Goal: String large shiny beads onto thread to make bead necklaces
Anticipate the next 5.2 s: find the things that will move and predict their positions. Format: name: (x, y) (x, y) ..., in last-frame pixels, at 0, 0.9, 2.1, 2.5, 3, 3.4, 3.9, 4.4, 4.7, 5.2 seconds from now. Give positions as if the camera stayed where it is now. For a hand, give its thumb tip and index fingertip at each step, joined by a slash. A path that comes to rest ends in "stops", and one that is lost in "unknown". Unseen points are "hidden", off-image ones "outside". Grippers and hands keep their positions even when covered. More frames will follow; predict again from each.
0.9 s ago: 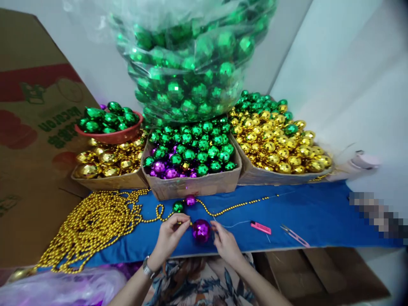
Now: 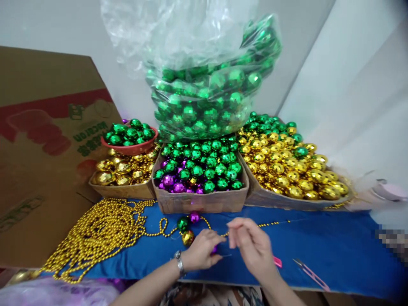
large purple faceted bead: (214, 249) hidden (193, 239) stops
large green faceted bead: hidden hidden (201, 178) (196, 193) (195, 203) (194, 203) (204, 215) (204, 220) (203, 222) (203, 224)
long needle with thread: (226, 235) (346, 209) (224, 215) (218, 218) (219, 216) (221, 217) (220, 224) (219, 233) (218, 235) (216, 237)
left hand: (219, 259)/(222, 249) (214, 234)/(216, 234) (194, 174)/(198, 172) (189, 189)/(194, 186) (199, 217)/(192, 189) (196, 217)/(194, 190) (204, 232)/(199, 193) (208, 239)/(198, 199) (206, 242)/(198, 202) (205, 245)/(201, 207)
right hand: (237, 226)/(226, 226) (333, 221)/(317, 213) (242, 236)/(233, 229) (236, 237)/(228, 230) (238, 233)/(231, 227) (243, 232)/(235, 226) (232, 232)/(224, 229) (226, 237)/(219, 237) (224, 239)/(218, 242) (220, 239)/(215, 244)

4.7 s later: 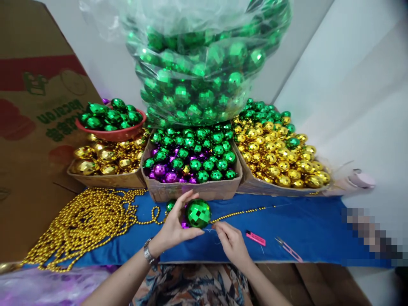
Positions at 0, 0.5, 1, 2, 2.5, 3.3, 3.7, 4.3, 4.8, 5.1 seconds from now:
large green faceted bead: (198, 213) (199, 215) (196, 214) (193, 212) (192, 213) (189, 214) (191, 215) (186, 213) (131, 162) (131, 162)
long needle with thread: (212, 224) (211, 226) (208, 227) (205, 227) (204, 227) (202, 228) (203, 228) (198, 227) (199, 214) (199, 212)
left hand: (201, 233)/(193, 193) (200, 235)/(196, 198) (198, 227)/(195, 198) (192, 223)/(192, 196) (191, 223)/(192, 196) (189, 222)/(190, 195) (191, 224)/(191, 198) (181, 220)/(180, 195) (137, 163)/(122, 151) (182, 153)/(182, 145)
right hand: (219, 227)/(212, 230) (214, 228)/(209, 232) (212, 230)/(205, 233) (213, 230)/(206, 231) (212, 232)/(205, 232) (209, 233)/(202, 233) (209, 232)/(203, 233) (207, 233)/(201, 230) (211, 229)/(205, 229) (212, 227)/(206, 228)

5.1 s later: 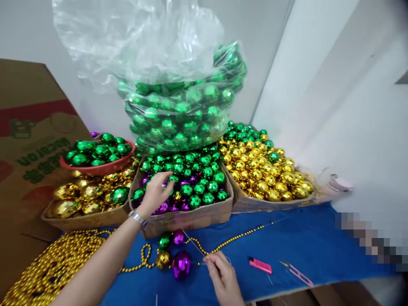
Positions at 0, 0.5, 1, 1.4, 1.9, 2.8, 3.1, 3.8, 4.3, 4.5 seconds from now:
large green faceted bead: hidden hidden hidden (203, 168) (173, 219) (168, 222) (167, 225) (188, 241) (187, 248) (187, 251)
long needle with thread: (194, 244) (208, 235) (216, 233) (217, 224) (203, 235) (192, 255) (192, 256) (202, 256) (203, 260) (203, 264)
left hand: (172, 181)/(171, 173) (208, 167)/(209, 165) (216, 171)/(217, 161) (203, 173)/(198, 161) (166, 220)/(169, 202) (163, 222)/(163, 217) (165, 224)/(161, 217) (187, 257)/(176, 228) (187, 270)/(177, 233) (185, 267)/(176, 236)
right hand: (210, 261)/(203, 263) (222, 254)/(215, 255) (229, 250)/(220, 251) (232, 245)/(224, 244) (225, 253)/(216, 248) (213, 274)/(202, 268) (212, 275)/(202, 270) (210, 267)/(202, 266) (210, 270)/(203, 269) (211, 272)/(202, 270)

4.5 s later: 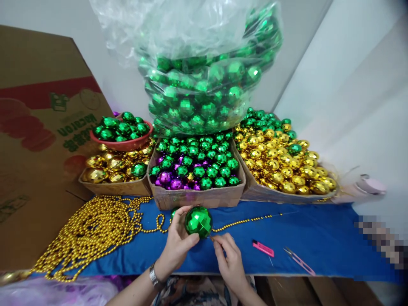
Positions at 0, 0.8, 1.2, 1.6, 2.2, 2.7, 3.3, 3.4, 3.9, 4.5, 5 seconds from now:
large green faceted bead: (198, 222) (194, 222) (195, 224) (199, 223) (195, 223) (198, 223) (200, 225) (200, 224) (182, 210) (182, 217) (190, 227)
long needle with thread: (210, 235) (207, 237) (208, 237) (211, 237) (206, 238) (208, 239) (210, 240) (211, 240) (210, 225) (209, 223) (207, 227)
left hand: (197, 233)/(189, 208) (190, 227)/(188, 209) (190, 229)/(188, 210) (198, 233)/(193, 209) (189, 227)/(192, 205) (197, 236)/(193, 204) (198, 239)/(197, 205) (198, 236)/(195, 203) (190, 224)/(179, 196) (187, 226)/(186, 203) (194, 238)/(199, 212)
right hand: (217, 243)/(210, 241) (216, 244)/(209, 242) (216, 246)/(209, 243) (218, 246)/(210, 242) (214, 246)/(205, 244) (214, 245)/(207, 247) (215, 244)/(209, 246) (215, 244)/(209, 246) (230, 242)/(220, 235) (237, 233)/(227, 227) (219, 229)/(214, 233)

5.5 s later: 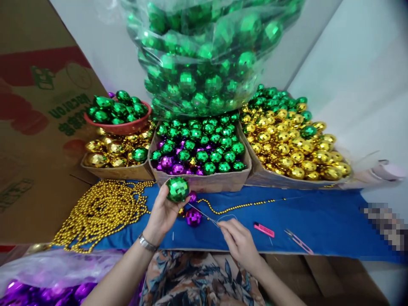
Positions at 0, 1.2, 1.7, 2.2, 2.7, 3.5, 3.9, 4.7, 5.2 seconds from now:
large green faceted bead: (177, 190) (198, 206) (197, 207) (195, 208) (195, 208) (197, 210) (172, 191) (122, 159) (122, 159)
long needle with thread: (203, 213) (210, 220) (210, 220) (208, 221) (208, 221) (209, 222) (201, 212) (213, 209) (224, 203)
left hand: (168, 185)/(172, 180) (194, 212)/(190, 191) (192, 213)/(189, 192) (194, 214)/(190, 192) (193, 214)/(190, 190) (194, 218)/(191, 192) (165, 192)/(162, 175) (216, 152)/(217, 139) (247, 151)/(248, 132)
right hand: (225, 229)/(216, 225) (217, 226)/(210, 225) (215, 226)/(208, 224) (214, 228)/(207, 226) (214, 227)/(207, 227) (214, 227)/(208, 228) (217, 227)/(210, 226) (228, 225)/(221, 226) (241, 225)/(233, 224)

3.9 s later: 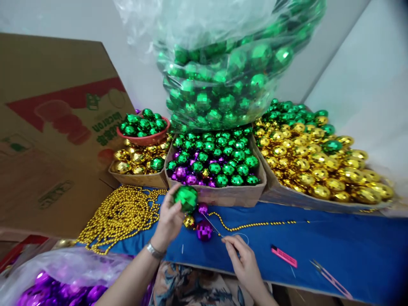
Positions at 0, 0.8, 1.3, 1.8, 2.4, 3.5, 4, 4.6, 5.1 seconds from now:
large green faceted bead: (186, 200) (142, 167) stops
large green faceted bead: hidden hidden (260, 152) (197, 193) (209, 214) (210, 226) (215, 228) (218, 233) (209, 233)
long needle with thread: (212, 225) (224, 223) (236, 217) (226, 214) (226, 226) (225, 236) (227, 240) (208, 219) (195, 220)
left hand: (179, 200)/(177, 184) (229, 164)/(230, 152) (261, 165)/(262, 145) (189, 189)/(195, 183) (207, 222)/(208, 196) (209, 237)/(210, 204) (214, 239)/(216, 207) (164, 202)/(163, 204) (183, 203)/(186, 204)
right hand: (228, 243)/(221, 241) (241, 242)/(232, 242) (254, 244)/(246, 242) (249, 237)/(240, 230) (240, 239)/(232, 234) (234, 244)/(226, 243) (231, 244)/(225, 246) (230, 246)/(227, 249) (226, 247)/(219, 247)

